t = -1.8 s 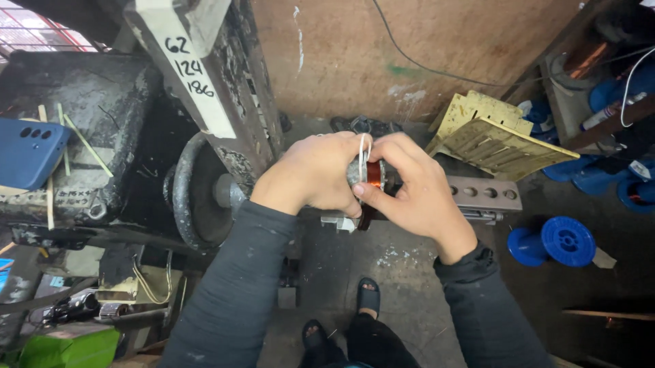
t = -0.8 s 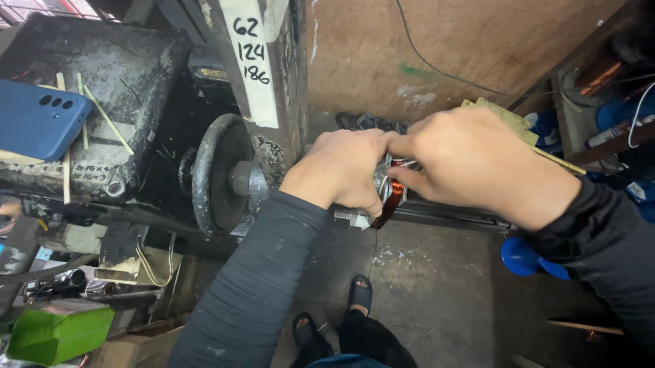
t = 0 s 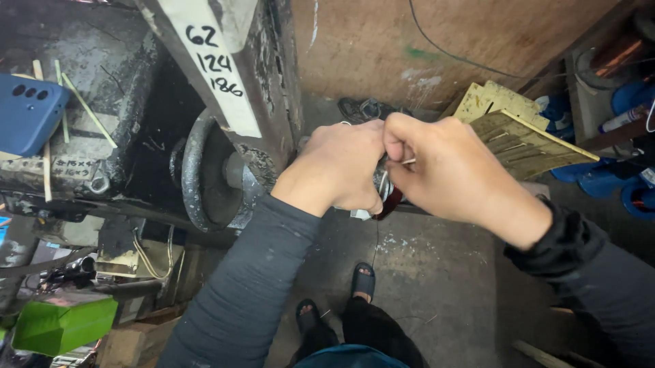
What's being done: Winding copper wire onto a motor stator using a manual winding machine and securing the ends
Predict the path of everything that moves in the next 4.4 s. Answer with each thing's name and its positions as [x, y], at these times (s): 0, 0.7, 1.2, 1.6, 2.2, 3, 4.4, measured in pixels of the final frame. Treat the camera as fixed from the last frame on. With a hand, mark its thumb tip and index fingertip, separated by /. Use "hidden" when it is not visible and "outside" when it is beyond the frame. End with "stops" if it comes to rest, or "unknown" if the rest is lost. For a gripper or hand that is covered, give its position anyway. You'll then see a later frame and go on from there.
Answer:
white tie cord: [394, 169] [389, 169] [410, 178] [409, 179] [403, 177] hidden [397, 182]
left hand: [376, 213]/[385, 156] [374, 201]/[394, 146] [388, 191]/[386, 154] [378, 190]/[391, 148] [385, 190]/[397, 141] [386, 188]/[395, 144] [382, 191]/[390, 152]
right hand: [401, 165]/[403, 157] [399, 163]/[401, 163] [402, 163]/[402, 182] [423, 179]/[435, 170] [409, 157]/[403, 157] [409, 158]/[404, 159] [402, 169]/[414, 190]

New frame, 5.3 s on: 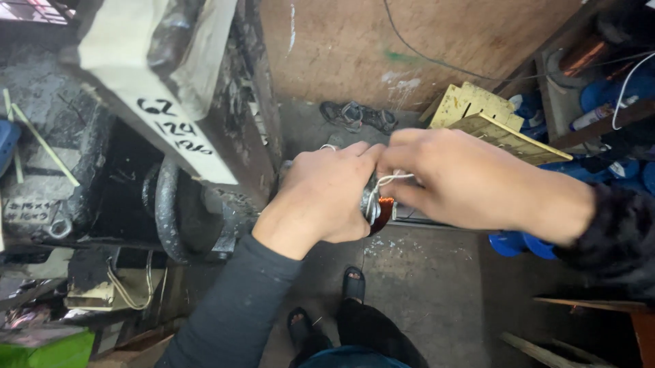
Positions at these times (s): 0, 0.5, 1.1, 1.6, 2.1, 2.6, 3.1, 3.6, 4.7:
white tie cord: [390, 179] [380, 188] [381, 189] [371, 217] [378, 217] [378, 217] [378, 217] [378, 217] [373, 198]
left hand: [371, 208]/[377, 172] [368, 212]/[376, 170] [368, 217]/[374, 178] [353, 226]/[374, 176] [363, 225]/[372, 145] [366, 194]/[363, 187] unknown
right hand: [389, 190]/[391, 181] [406, 170]/[392, 167] [391, 179]/[424, 180] [387, 173]/[418, 167] [434, 152]/[425, 153] [413, 208]/[392, 201] [397, 165]/[373, 166] [395, 156]/[375, 159] [379, 165]/[375, 171]

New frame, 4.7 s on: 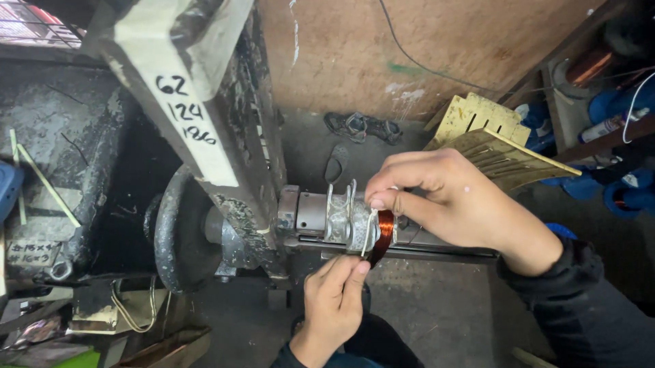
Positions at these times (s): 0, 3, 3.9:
left hand: [361, 264]/[361, 276] outside outside
right hand: [371, 201]/[368, 206] outside outside

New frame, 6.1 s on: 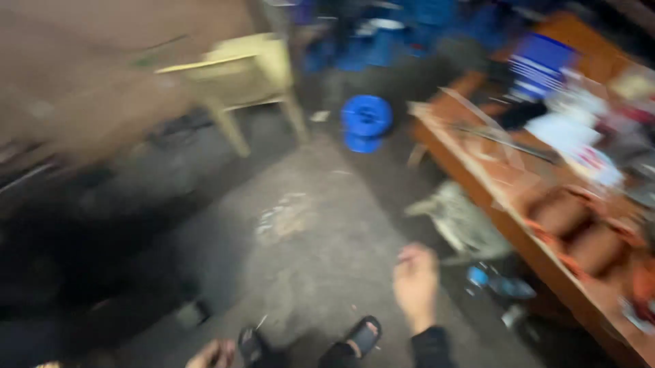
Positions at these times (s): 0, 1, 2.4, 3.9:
left hand: [230, 342]/[228, 357] outside outside outside
right hand: [408, 266]/[403, 257] outside outside outside

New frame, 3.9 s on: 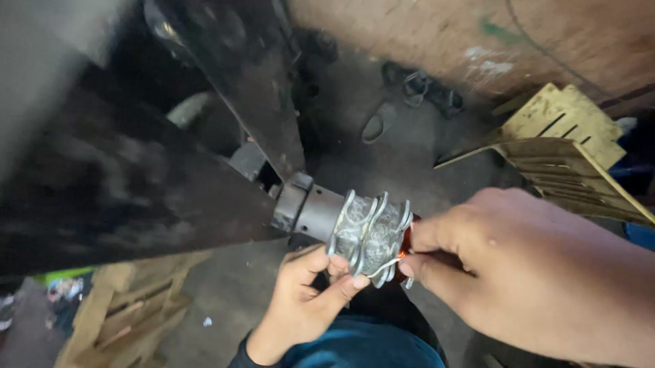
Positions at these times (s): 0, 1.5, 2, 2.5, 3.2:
white tie cord: [384, 267] [387, 250] [393, 241] [369, 267] [374, 262]
left hand: [366, 275]/[343, 283] [326, 301]/[334, 302] unknown
right hand: [408, 263]/[443, 295] [412, 198]/[400, 200] [406, 201]/[401, 203] [408, 203]/[405, 205] [416, 210]/[407, 211]

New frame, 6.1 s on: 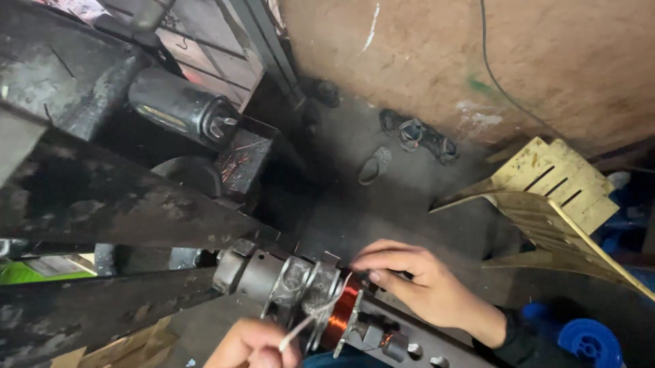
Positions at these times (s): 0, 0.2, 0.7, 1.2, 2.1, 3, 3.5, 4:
white tie cord: [319, 310] [319, 300] [345, 306] [346, 310] [359, 290] [347, 318] [331, 317] [331, 320]
left hand: [274, 354]/[292, 355] [295, 353]/[320, 327] [317, 335]/[306, 339] [225, 285]/[227, 290] [327, 298]/[331, 303] [298, 353]/[307, 351] outside outside
right hand: [370, 273]/[351, 270] [366, 271]/[348, 267] [357, 271]/[354, 273] [371, 270]/[355, 269] [368, 276]/[356, 276] outside/[362, 347] [294, 353]/[285, 343] [292, 357]/[286, 346]

